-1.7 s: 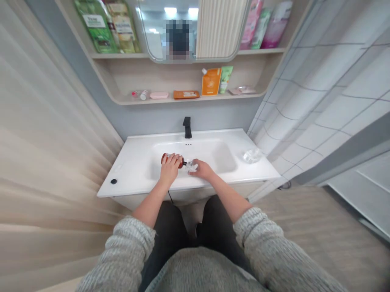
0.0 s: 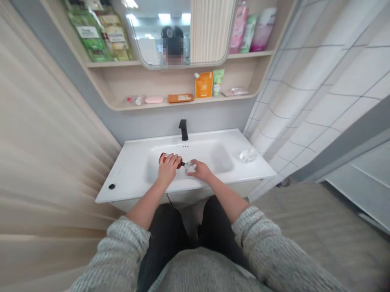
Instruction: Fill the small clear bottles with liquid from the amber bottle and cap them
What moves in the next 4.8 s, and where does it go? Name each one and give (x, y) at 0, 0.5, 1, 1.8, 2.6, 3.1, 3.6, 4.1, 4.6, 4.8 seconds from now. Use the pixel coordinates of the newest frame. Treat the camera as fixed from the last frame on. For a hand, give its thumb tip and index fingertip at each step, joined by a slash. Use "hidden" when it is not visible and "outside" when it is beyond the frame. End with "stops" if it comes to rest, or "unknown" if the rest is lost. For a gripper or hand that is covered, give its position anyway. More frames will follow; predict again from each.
amber bottle: (171, 161) (172, 159) (172, 158) (172, 158) (173, 157) (173, 156) (173, 155) (174, 154) stops

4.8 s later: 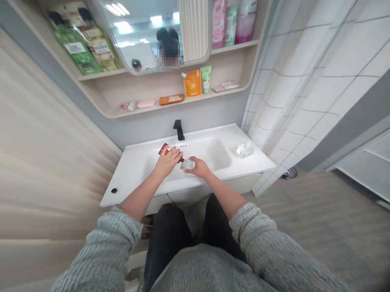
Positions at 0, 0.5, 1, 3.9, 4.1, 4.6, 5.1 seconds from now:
amber bottle: (171, 152) (172, 151) (176, 148) (124, 170) stops
small clear square bottle: (188, 165) (188, 164) (188, 162) (189, 163) (187, 165) (190, 184) (187, 189)
spray cap with white tube: hidden hidden hidden (90, 189) (113, 184) (167, 175) (180, 182)
left hand: (176, 159)/(184, 154) (177, 159)/(185, 154) (180, 157)/(187, 153) (92, 187)/(92, 190) (110, 185)/(110, 186) (166, 173)/(167, 176) (182, 184)/(178, 186)
right hand: (185, 172)/(188, 159) (185, 171)/(188, 159) (185, 169)/(189, 158) (186, 169)/(190, 160) (184, 173)/(188, 161) (187, 193)/(190, 177) (182, 199)/(186, 181)

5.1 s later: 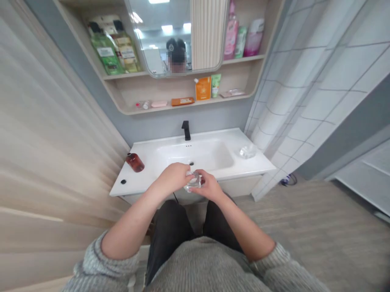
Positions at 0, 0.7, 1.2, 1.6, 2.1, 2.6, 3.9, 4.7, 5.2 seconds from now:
small clear square bottle: (194, 182) (193, 184) (195, 184) (196, 185) (196, 187) (195, 187) (199, 195) (258, 156) (257, 156)
spray cap with white tube: (189, 174) hidden hidden hidden hidden hidden (192, 190) hidden hidden
left hand: (192, 175)/(187, 177) (188, 184)/(198, 181) (188, 186)/(196, 178) (191, 185)/(200, 180) (194, 179)/(192, 171) (189, 187)/(192, 185) (195, 193)/(195, 194) (172, 173)/(169, 169) (171, 173)/(169, 172)
right hand: (189, 190)/(194, 175) (189, 195)/(193, 179) (190, 196)/(194, 178) (191, 195)/(194, 178) (191, 197)/(194, 179) (190, 198)/(193, 180) (198, 207)/(194, 188) (251, 160)/(265, 158) (250, 160)/(265, 158)

